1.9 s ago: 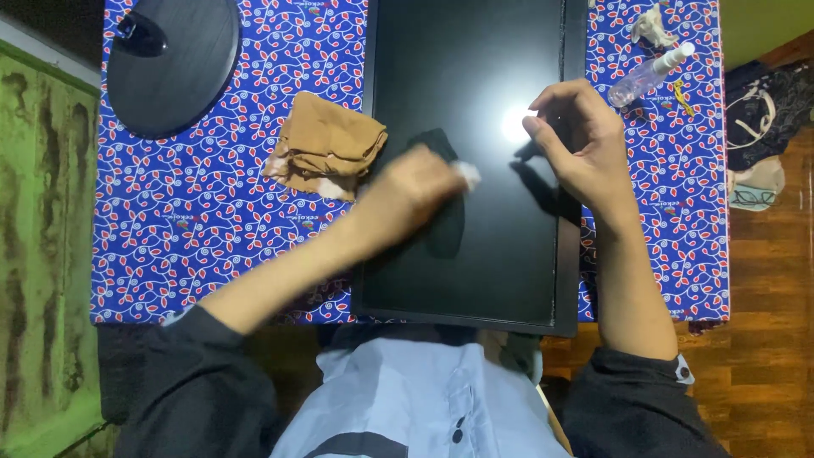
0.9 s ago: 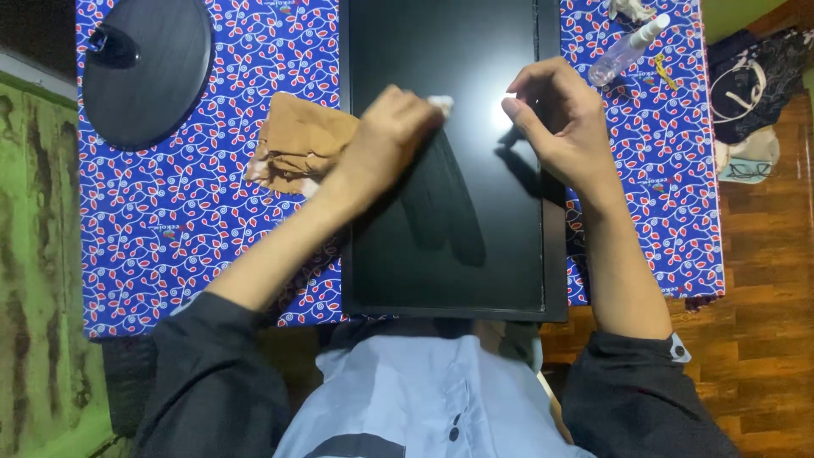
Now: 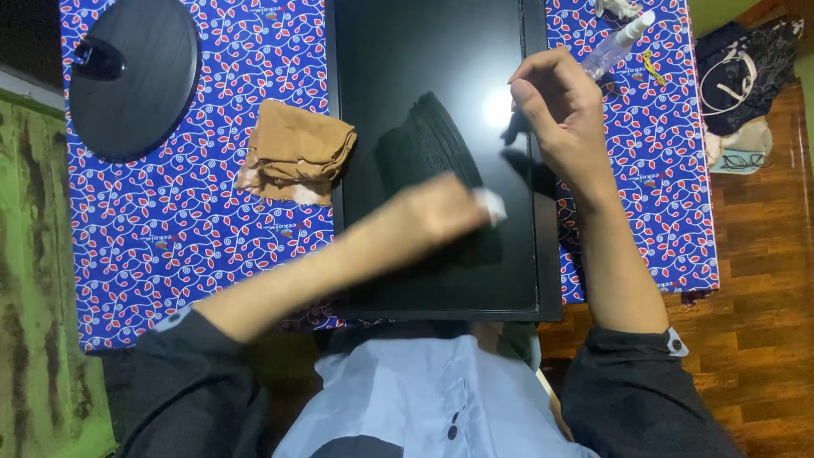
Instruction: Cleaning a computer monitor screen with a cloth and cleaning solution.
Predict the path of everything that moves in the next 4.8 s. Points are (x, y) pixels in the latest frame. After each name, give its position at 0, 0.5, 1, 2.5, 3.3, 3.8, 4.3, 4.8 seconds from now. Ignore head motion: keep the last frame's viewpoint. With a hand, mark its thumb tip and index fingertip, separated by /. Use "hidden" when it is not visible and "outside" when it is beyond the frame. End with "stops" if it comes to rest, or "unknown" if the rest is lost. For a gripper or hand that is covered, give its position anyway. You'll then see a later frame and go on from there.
small white wipe: (491, 205) (504, 232) (507, 254) (516, 75) (533, 282) (534, 244) (530, 284) (529, 242)
left hand: (461, 214)/(478, 206) (476, 225)/(495, 219) (478, 245)/(496, 241) (486, 94)/(503, 86) (499, 286)/(525, 278) (506, 253)/(521, 246) (509, 287)/(524, 282) (505, 247)/(514, 243)
right hand: (515, 89)/(518, 80) (519, 88)/(519, 83) (521, 87)/(524, 84) (539, 69)/(538, 72) (530, 77)/(532, 78) (521, 81)/(522, 81) (516, 85)/(516, 84) (515, 85)/(516, 86)

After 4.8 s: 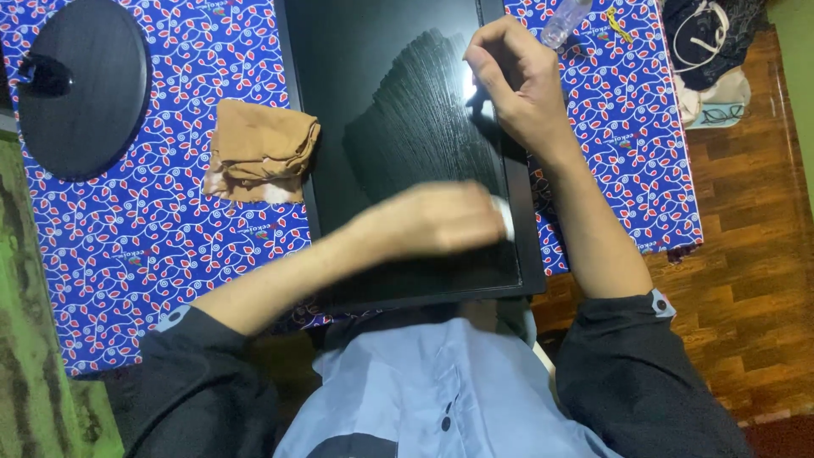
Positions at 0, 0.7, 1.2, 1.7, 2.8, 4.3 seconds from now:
small white wipe: (504, 219) (508, 245) (514, 278) (438, 255) (419, 201) (468, 208)
left hand: (481, 227)/(489, 221) (475, 266)/(503, 251) (479, 281)/(504, 274) (410, 268)/(434, 258) (400, 217)/(411, 208) (444, 220)/(458, 203)

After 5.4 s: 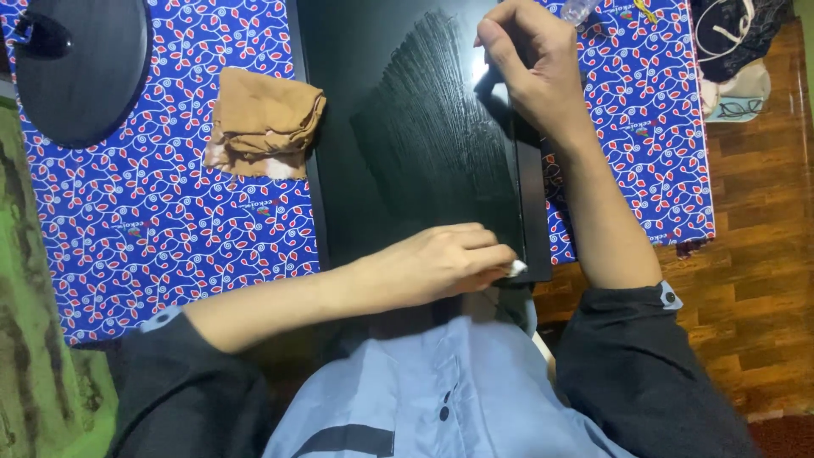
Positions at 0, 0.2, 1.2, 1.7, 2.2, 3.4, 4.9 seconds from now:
small white wipe: (516, 267) (534, 267) (498, 271) (470, 267) (416, 262) (398, 224) (418, 219)
left hand: (495, 281)/(509, 264) (506, 284)/(524, 265) (471, 286)/(484, 272) (447, 283)/(458, 266) (390, 266)/(403, 255) (380, 235)/(389, 223) (393, 224)/(404, 208)
right hand: (487, 30)/(484, 40) (487, 29)/(486, 40) (486, 27)/(486, 37) (484, 29)/(484, 40) (483, 23)/(486, 41) (449, 194)/(455, 186) (463, 178)/(469, 171)

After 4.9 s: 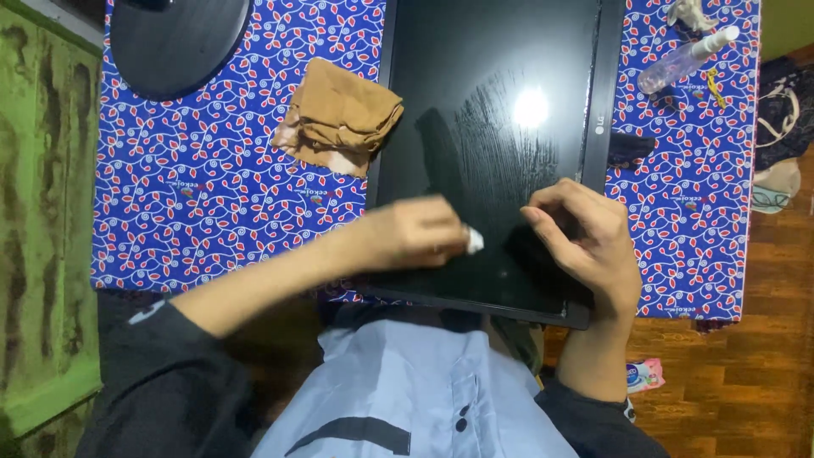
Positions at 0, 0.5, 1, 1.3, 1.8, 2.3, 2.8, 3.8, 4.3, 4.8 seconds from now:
small white wipe: (473, 240) (461, 123) (464, 70) (487, 194) (442, 192) (422, 132) (428, 103) (422, 201) (431, 209) (413, 249)
left hand: (447, 240)/(463, 228) (450, 144)/(454, 132) (459, 88)/(460, 73) (466, 196)/(479, 182) (431, 200)/(438, 187) (410, 145)/(410, 133) (411, 117)/(417, 102) (399, 208)/(413, 195) (413, 223)/(416, 214) (402, 260)/(404, 251)

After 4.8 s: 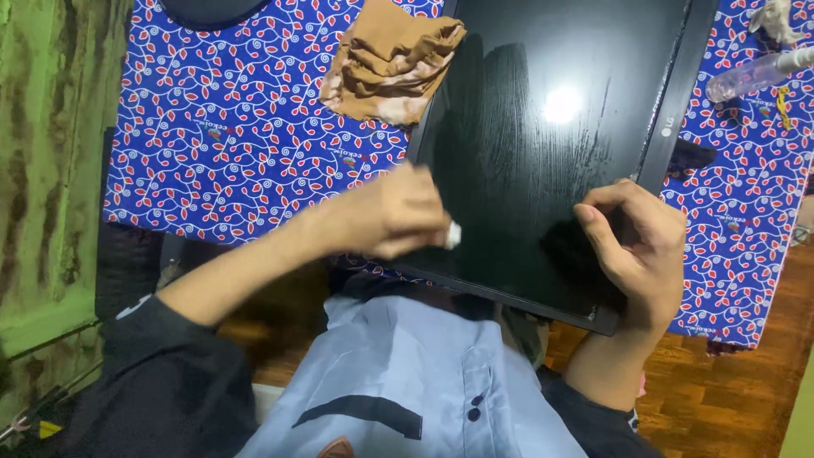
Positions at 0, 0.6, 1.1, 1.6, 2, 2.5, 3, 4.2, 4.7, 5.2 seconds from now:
small white wipe: (453, 235) (484, 204) (479, 281) (512, 182) (534, 100) (543, 213) (534, 293) (482, 192) (468, 47) (449, 171)
left hand: (440, 245)/(443, 237) (469, 204)/(471, 190) (467, 278)/(465, 267) (498, 193)/(495, 180) (515, 130)/(511, 117) (524, 214)/(518, 199) (517, 284)/(513, 270) (466, 198)/(467, 189) (461, 59)/(457, 43) (439, 175)/(436, 163)

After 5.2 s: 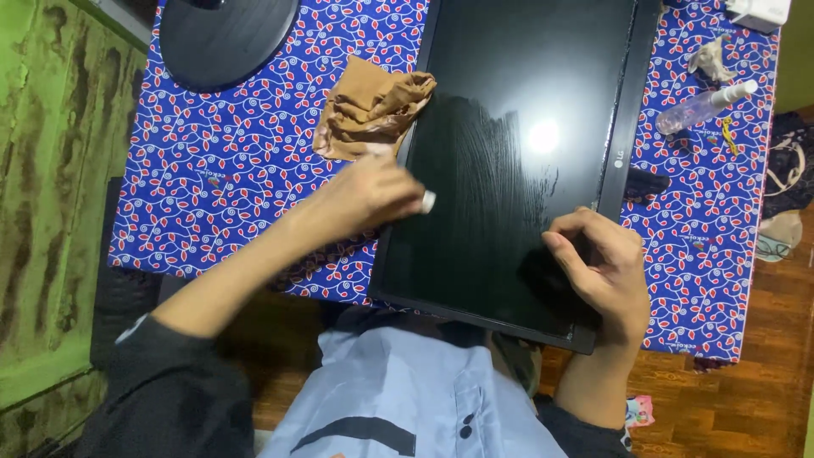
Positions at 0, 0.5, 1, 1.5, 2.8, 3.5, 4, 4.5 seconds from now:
small white wipe: (427, 201) (426, 268) (433, 190) (422, 168) (406, 277) (536, 309) (547, 316) (532, 271)
left hand: (418, 206)/(414, 195) (420, 267)/(414, 255) (424, 202)/(416, 191) (413, 182)/(404, 171) (399, 292)/(401, 278) (516, 309)/(519, 299) (519, 306)/(524, 296) (504, 261)/(510, 256)
right hand: (551, 236)/(555, 235) (549, 237)/(555, 235) (551, 233)/(555, 232) (548, 229)/(555, 230) (552, 224)/(557, 226) (595, 216)/(581, 228) (605, 217)/(588, 232) (593, 219)/(586, 232)

